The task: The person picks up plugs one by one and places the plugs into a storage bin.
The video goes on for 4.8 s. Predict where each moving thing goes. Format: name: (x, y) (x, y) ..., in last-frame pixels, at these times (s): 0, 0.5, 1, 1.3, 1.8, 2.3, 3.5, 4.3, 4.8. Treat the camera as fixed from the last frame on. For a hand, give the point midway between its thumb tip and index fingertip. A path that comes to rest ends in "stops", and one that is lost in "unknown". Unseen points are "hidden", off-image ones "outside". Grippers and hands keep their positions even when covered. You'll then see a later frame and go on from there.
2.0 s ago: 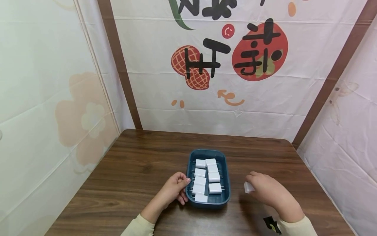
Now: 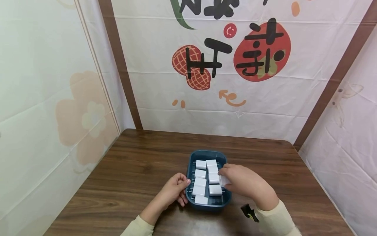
white plug adapter: (224, 181) (221, 182) (219, 183) (217, 184) (216, 187) (213, 191) (212, 196) stops
right hand: (214, 182) (211, 183) (209, 184) (207, 186) (205, 187) (203, 192) (203, 199) stops

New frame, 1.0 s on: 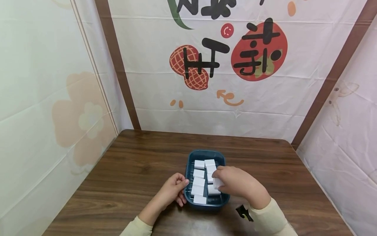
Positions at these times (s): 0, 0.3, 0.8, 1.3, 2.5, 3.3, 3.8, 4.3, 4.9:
white plug adapter: (218, 183) (216, 184) (214, 186) (212, 191) (211, 196) (210, 198) stops
right hand: (208, 184) (205, 186) (203, 187) (202, 192) (202, 199) stops

